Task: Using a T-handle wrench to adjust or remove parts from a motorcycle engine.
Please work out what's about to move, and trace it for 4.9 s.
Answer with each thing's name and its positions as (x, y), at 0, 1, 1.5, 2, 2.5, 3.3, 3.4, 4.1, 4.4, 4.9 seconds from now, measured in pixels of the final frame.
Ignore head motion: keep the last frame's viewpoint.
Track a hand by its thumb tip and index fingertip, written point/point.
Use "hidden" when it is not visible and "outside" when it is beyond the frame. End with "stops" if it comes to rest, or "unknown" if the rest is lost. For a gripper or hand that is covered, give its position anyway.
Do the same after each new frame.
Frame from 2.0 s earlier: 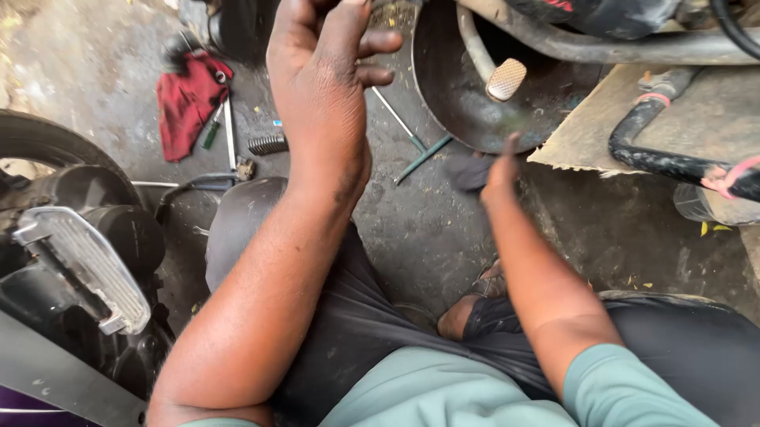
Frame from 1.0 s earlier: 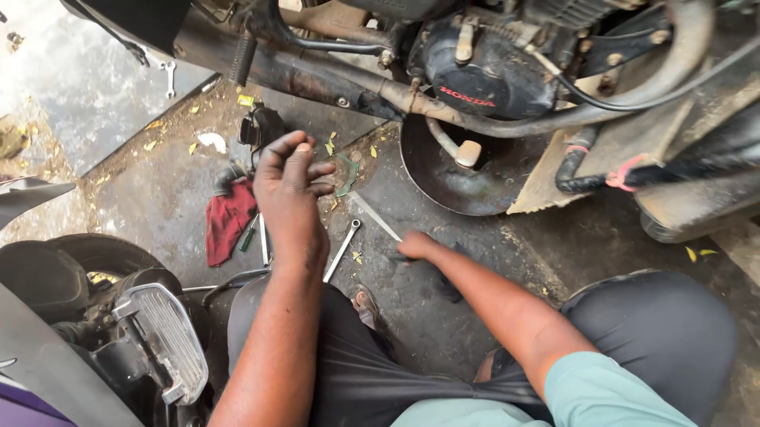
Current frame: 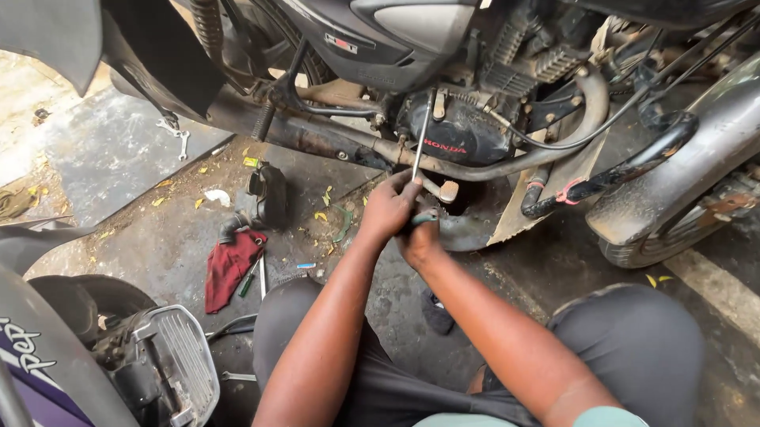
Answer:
T-handle wrench with teal grip: (416, 168) (414, 158) (402, 186) (388, 196) (397, 188) (426, 162) (426, 162) (430, 156) (435, 163) (432, 158)
left hand: (419, 180)/(411, 172) (380, 183)/(381, 181) (380, 197)/(383, 203) (339, 214)/(347, 211) (332, 202)/(317, 210) (329, 295)/(338, 275) (320, 241)/(316, 233) (377, 191)/(389, 189) (354, 177)/(365, 176) (322, 168)/(331, 169)
right hand: (413, 190)/(400, 189) (375, 230)/(368, 227) (381, 219)/(371, 214) (364, 227)/(378, 243) (386, 208)/(378, 203) (368, 211)/(366, 213) (375, 198)/(365, 203) (381, 224)/(372, 219) (385, 218)/(372, 211) (379, 217)/(373, 219)

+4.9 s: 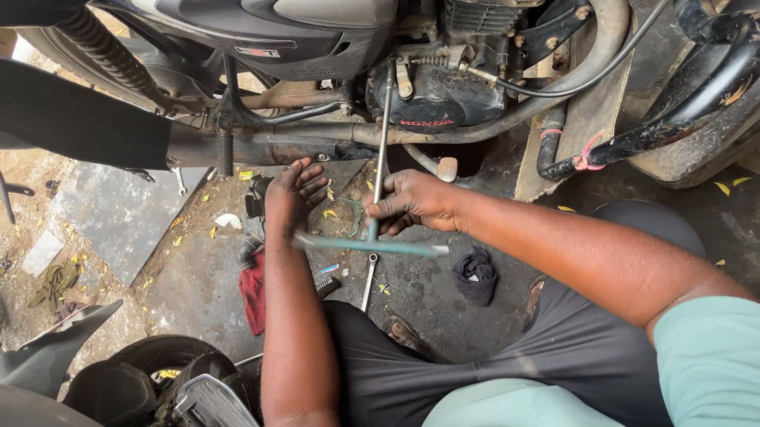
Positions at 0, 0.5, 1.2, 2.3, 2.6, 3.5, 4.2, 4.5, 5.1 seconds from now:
T-handle wrench with teal grip: (379, 186) (386, 188) (388, 189) (386, 186) (377, 186) (465, 252) (455, 253) (456, 248) (453, 247)
left hand: (296, 165)/(308, 161) (292, 165)/(304, 161) (287, 164)/(299, 161) (285, 163)/(296, 159) (285, 161)/(295, 157) (385, 66)/(379, 67) (383, 63)/(375, 68) (381, 63)/(367, 57) (381, 61)/(373, 63)
right hand: (370, 209)/(366, 209) (371, 207)/(370, 211) (368, 214)/(375, 215) (367, 206)/(369, 209) (364, 214)/(370, 216) (471, 272)/(479, 258) (463, 264)/(468, 249) (462, 261)/(463, 244) (462, 260)/(462, 244)

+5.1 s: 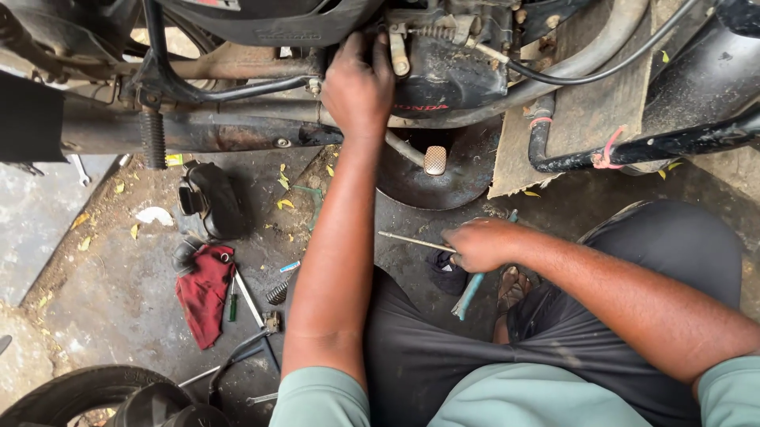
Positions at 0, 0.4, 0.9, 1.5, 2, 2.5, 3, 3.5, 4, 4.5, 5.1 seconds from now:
T-handle wrench with teal grip: (445, 248) (446, 247) (447, 248) (447, 246) (447, 249) (448, 247) (448, 256) (415, 254) (379, 181) (385, 159) (353, 159)
left hand: (383, 36)/(369, 37) (375, 32)/(366, 32) (368, 29)/(363, 30) (386, 31)/(374, 32) (374, 24)/(366, 32) (385, 23)/(369, 44) (354, 53)/(353, 62) (306, 172)/(288, 170) (351, 178)/(356, 168) (301, 204)/(338, 177) (387, 231)/(368, 186)
right hand: (457, 262)/(454, 244) (459, 259)/(458, 245) (460, 259)/(455, 243) (458, 257)/(457, 244) (456, 261)/(451, 242) (460, 258)/(455, 243) (460, 266)/(457, 255) (428, 262)/(437, 257) (381, 199)/(379, 207) (380, 179)/(370, 190) (348, 197)/(346, 224)

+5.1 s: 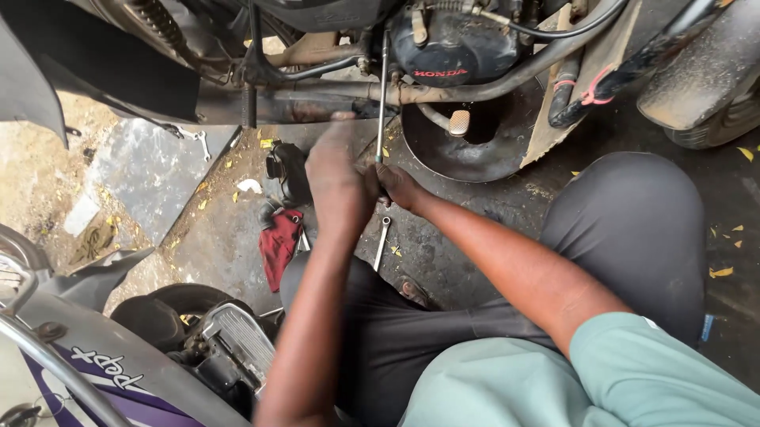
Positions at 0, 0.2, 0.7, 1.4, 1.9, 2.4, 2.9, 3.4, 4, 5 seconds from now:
T-handle wrench with teal grip: (381, 130) (383, 128) (363, 134) (363, 132) (370, 138) (370, 136) (370, 136) (366, 137) (364, 141) (380, 190)
left hand: (370, 161)/(347, 117) (373, 181)/(355, 170) (366, 195)/(356, 188) (273, 208)/(264, 199) (275, 205)/(265, 198) (273, 209)/(263, 200) (271, 209)/(262, 202) (269, 209)/(261, 203) (269, 208)/(261, 202) (359, 45)/(350, 56)
right hand: (375, 163)/(375, 190) (372, 182)/(374, 183) (359, 165)/(370, 184) (360, 159)/(345, 153) (362, 162)/(353, 154) (352, 163)/(359, 166) (367, 163)/(350, 150) (354, 169)/(351, 166) (359, 167)/(350, 158) (396, 217)/(398, 220)

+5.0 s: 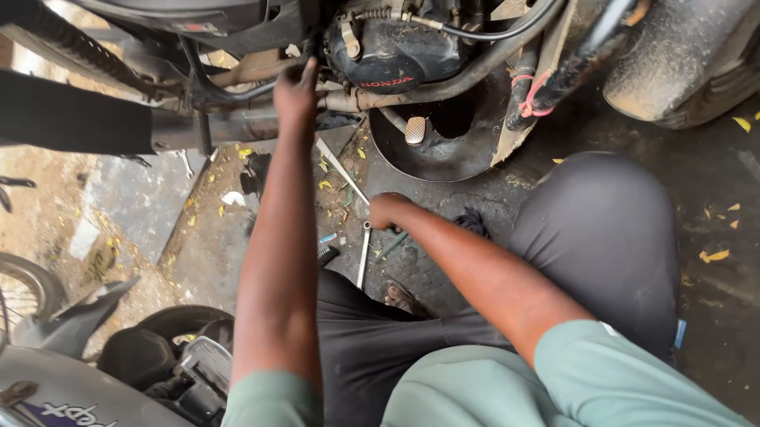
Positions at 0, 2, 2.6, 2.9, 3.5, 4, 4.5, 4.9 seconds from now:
T-handle wrench with teal grip: (363, 198) (369, 176) (322, 189) (337, 183) (332, 176) (330, 181) (322, 196) (321, 199)
right hand: (382, 225)/(384, 227) (363, 182)/(364, 183) (331, 191)/(322, 193) (359, 219)/(367, 222) (335, 186)/(340, 186) (319, 204)/(324, 203) (314, 215)/(313, 209) (312, 217)/(309, 209)

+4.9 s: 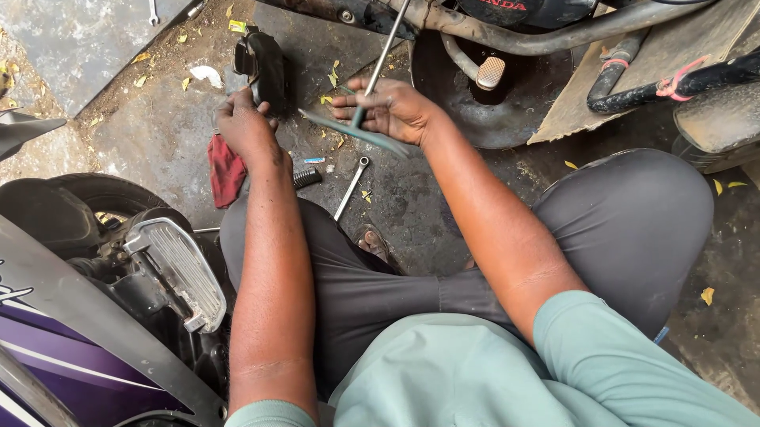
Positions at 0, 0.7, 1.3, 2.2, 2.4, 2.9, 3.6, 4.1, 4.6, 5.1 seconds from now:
T-handle wrench with teal grip: (373, 81) (377, 79) (375, 79) (372, 82) (384, 84) (388, 88) (436, 166) (424, 157) (419, 125) (442, 109)
left hand: (245, 89)/(241, 93) (245, 90)/(241, 93) (246, 89)/(243, 90) (247, 88)/(241, 89) (247, 87)/(242, 88) (281, 51)/(282, 53) outside (373, 47)/(369, 72) unknown
right hand: (357, 95)/(349, 88) (355, 94)/(351, 94) (358, 99)/(358, 101) (364, 101)/(357, 83) (362, 96)/(360, 89) (374, 108)/(372, 99) (442, 175)/(444, 180) (436, 167)/(439, 176) (410, 135)/(413, 135) (430, 117)/(429, 118)

